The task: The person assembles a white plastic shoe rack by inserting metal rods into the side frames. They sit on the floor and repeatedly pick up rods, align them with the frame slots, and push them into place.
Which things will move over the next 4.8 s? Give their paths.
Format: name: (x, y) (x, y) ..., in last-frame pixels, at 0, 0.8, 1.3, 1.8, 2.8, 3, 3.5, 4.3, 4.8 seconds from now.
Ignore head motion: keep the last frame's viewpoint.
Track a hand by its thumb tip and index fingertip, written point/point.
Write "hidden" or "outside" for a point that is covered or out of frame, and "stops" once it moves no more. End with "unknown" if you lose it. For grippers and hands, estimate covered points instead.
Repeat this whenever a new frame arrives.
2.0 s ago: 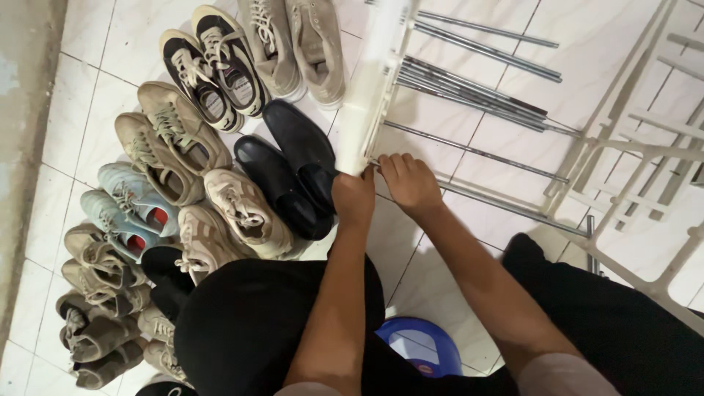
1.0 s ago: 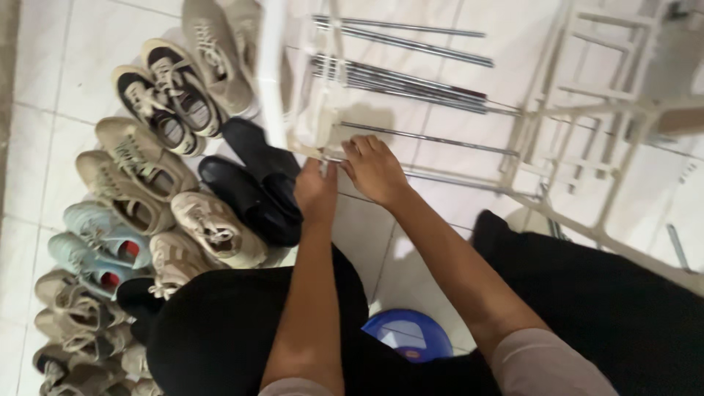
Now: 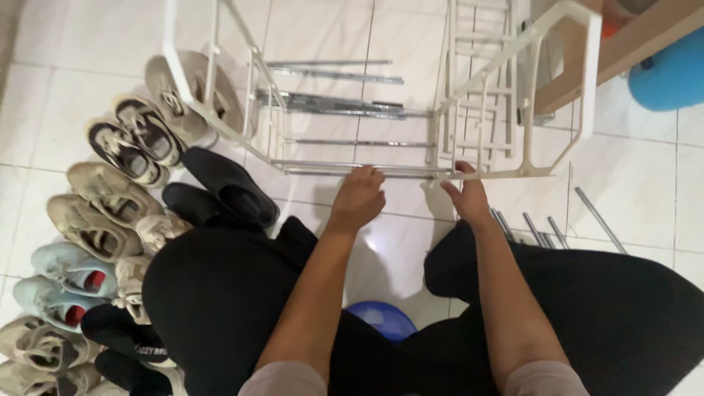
white plastic side frame: (506, 110) (507, 114) (507, 112) (504, 112) (490, 121) (490, 120) (500, 113) (503, 96) (503, 96)
chrome metal rod: (366, 167) (348, 165) (347, 160) (346, 159) (343, 163) (342, 162) (342, 164) (355, 166) (357, 169)
left hand: (380, 192)/(380, 183) (431, 169)/(436, 162) (430, 167)/(440, 157) (430, 165)/(439, 155) (415, 165)/(408, 167) (415, 164)/(410, 165) (416, 164)/(410, 166) (387, 191)/(384, 171) (348, 192)/(342, 168)
right hand: (445, 183)/(461, 163) (441, 172)/(447, 154) (441, 168)/(448, 149) (438, 167)/(446, 148) (425, 171)/(433, 157) (428, 176)/(431, 157) (430, 177)/(432, 156) (411, 198)/(409, 190) (414, 187)/(403, 167)

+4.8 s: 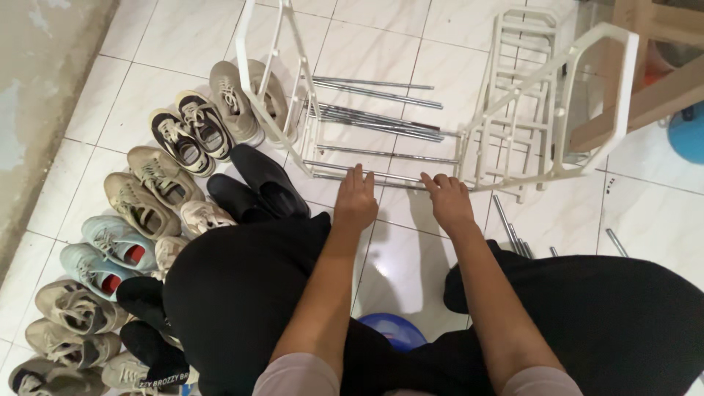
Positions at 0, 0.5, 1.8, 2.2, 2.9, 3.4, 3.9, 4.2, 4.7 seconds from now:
white plastic side frame: (280, 93) (271, 90) (249, 103) (249, 103) (249, 103) (249, 103) (249, 103) (268, 112) (268, 116)
white plastic side frame: (533, 121) (538, 149) (518, 161) stops
chrome metal rod: (382, 175) (376, 192) (374, 208) stops
chrome metal rod: hidden hidden hidden hidden (362, 72) (362, 101) (375, 133) (383, 146) (408, 169)
left hand: (370, 196)/(367, 172) (354, 190)/(348, 188) (349, 137)/(343, 127) (337, 132)/(338, 114) (348, 113)/(350, 94) (327, 190)/(325, 184) (264, 202)/(255, 193) (283, 198)/(292, 191) (296, 176)/(288, 168)
right hand: (434, 199)/(426, 179) (442, 203)/(430, 199) (386, 127)/(384, 126) (383, 125)/(384, 123) (395, 107)/(397, 103) (388, 146)/(392, 122) (397, 158)/(398, 154) (391, 161)/(392, 152) (377, 166)/(378, 165)

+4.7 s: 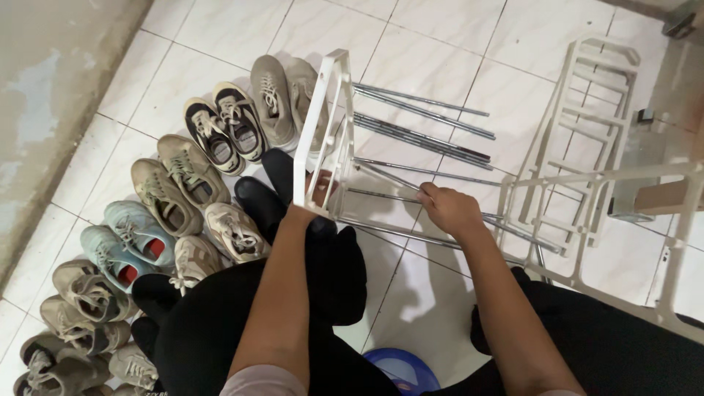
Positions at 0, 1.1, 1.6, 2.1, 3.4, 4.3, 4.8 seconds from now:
white plastic side frame: (328, 132) (315, 145) (314, 143) (315, 144) (317, 127) (322, 120) (316, 107)
chrome metal rod: (456, 206) (447, 197) (443, 194) (429, 197) (441, 190) stops
left hand: (336, 186)/(329, 175) (341, 180)/(343, 181) (341, 177)/(343, 176) (342, 174)/(344, 172) (344, 172)/(342, 187) (345, 173)/(346, 184) (342, 168)/(345, 178)
right hand: (425, 197)/(425, 194) (413, 195)/(415, 193) (387, 190)/(403, 192) (381, 186)/(395, 197) (372, 182)/(377, 180) (362, 181)/(369, 182) (360, 177)/(368, 183)

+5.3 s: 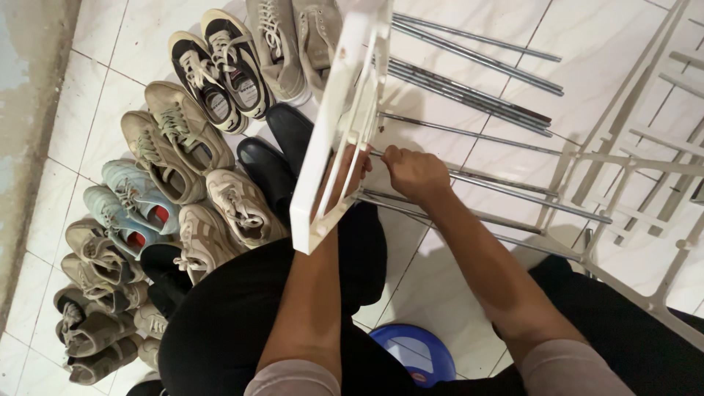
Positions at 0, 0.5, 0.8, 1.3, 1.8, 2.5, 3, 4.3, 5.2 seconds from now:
white plastic side frame: (343, 132) (344, 138) (344, 148) (403, 201) stops
white plastic side frame: (644, 231) (644, 231) (644, 231) (644, 231) (644, 231) (680, 196) (656, 256) (651, 261) (656, 270)
chrome metal rod: (451, 225) (451, 225) (451, 225) (451, 225) (470, 232) (462, 247) stops
chrome metal rod: (487, 186) (488, 178) (467, 177) (486, 182) (482, 192) (459, 174) (442, 184) (456, 188) (457, 191)
left hand: (362, 145)/(367, 152) (366, 149)/(369, 158) (355, 147)/(354, 151) (391, 250)/(383, 242) (488, 239)/(475, 227) (492, 218)/(493, 199) (487, 215)/(502, 187) (536, 217)/(512, 204) (540, 218)/(520, 209)
right hand: (389, 157)/(397, 161) (387, 151)/(389, 159) (402, 170)/(407, 149) (497, 200)/(506, 184) (526, 271)/(532, 266) (574, 244)/(578, 233) (583, 223)/(564, 219) (574, 207)/(563, 216) (575, 210)/(564, 219)

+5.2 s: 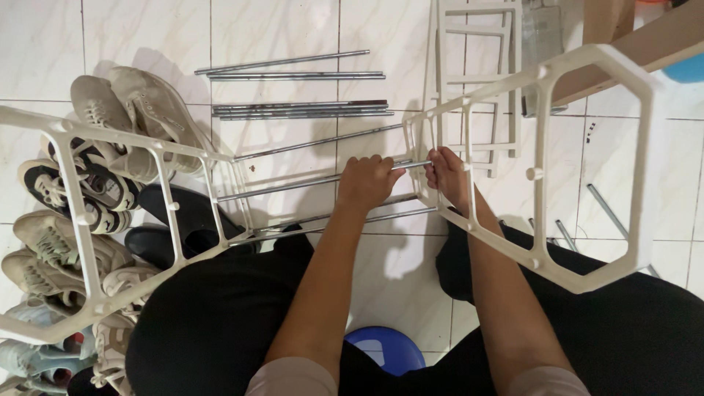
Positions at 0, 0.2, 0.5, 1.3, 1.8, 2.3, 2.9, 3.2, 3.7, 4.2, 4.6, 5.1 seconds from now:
white plastic side frame: (512, 171) (513, 171) (518, 166) (520, 174) (505, 177) (514, 177) (504, 162) (516, 168) (517, 170) (504, 173) (519, 151) (516, 147)
left hand: (402, 172)/(387, 172) (403, 170)/(390, 171) (405, 169)/(391, 172) (415, 164)/(387, 175) (415, 164)/(387, 176) (415, 165)/(386, 183) (419, 170)/(389, 183) (421, 171)/(392, 182) (410, 165)/(395, 185) (414, 164)/(399, 179) (408, 169)/(403, 169) (410, 168)/(407, 165)
right hand: (434, 152)/(430, 163) (435, 150)/(429, 162) (437, 147)/(430, 159) (446, 146)/(432, 160) (432, 150)/(427, 159) (431, 152)/(426, 165) (440, 152)/(427, 167) (455, 139)/(425, 161) (426, 141)/(416, 163) (429, 128)/(426, 158) (440, 156)/(440, 141) (436, 166)/(439, 152)

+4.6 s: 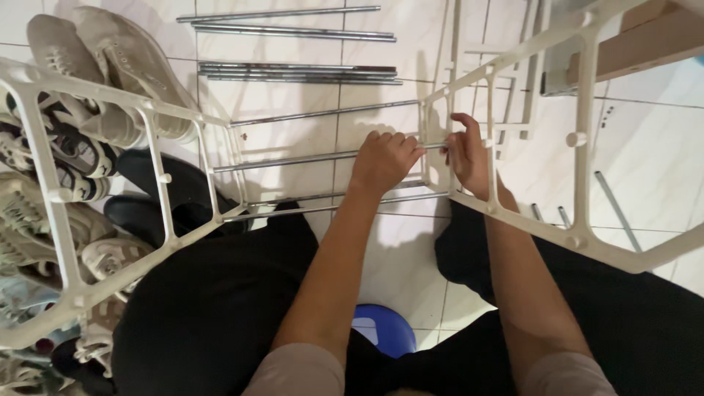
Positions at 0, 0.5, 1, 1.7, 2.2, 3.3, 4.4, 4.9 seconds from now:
white plastic side frame: (550, 140) (548, 135) (549, 130) (523, 131) stops
chrome metal rod: (333, 207) (333, 207) (333, 207) (333, 207) (349, 216) (354, 221) stops
chrome metal rod: (330, 157) (330, 155) (326, 154) (345, 174) stops
chrome metal rod: hidden hidden hidden hidden hidden (307, 81) (340, 87) (355, 147)
left hand: (417, 151)/(411, 150) (419, 149)/(415, 145) (420, 148)/(413, 147) (371, 186)/(365, 171) (353, 192)/(344, 179) (278, 112)/(259, 87) (285, 128)/(287, 119) (270, 206)/(258, 193)
right hand: (452, 138)/(453, 121) (448, 149)/(451, 133) (446, 139)/(445, 137) (461, 211)/(464, 206) (404, 227)/(415, 228) (357, 97)/(358, 92) (350, 93)/(372, 91) (370, 149)/(371, 145)

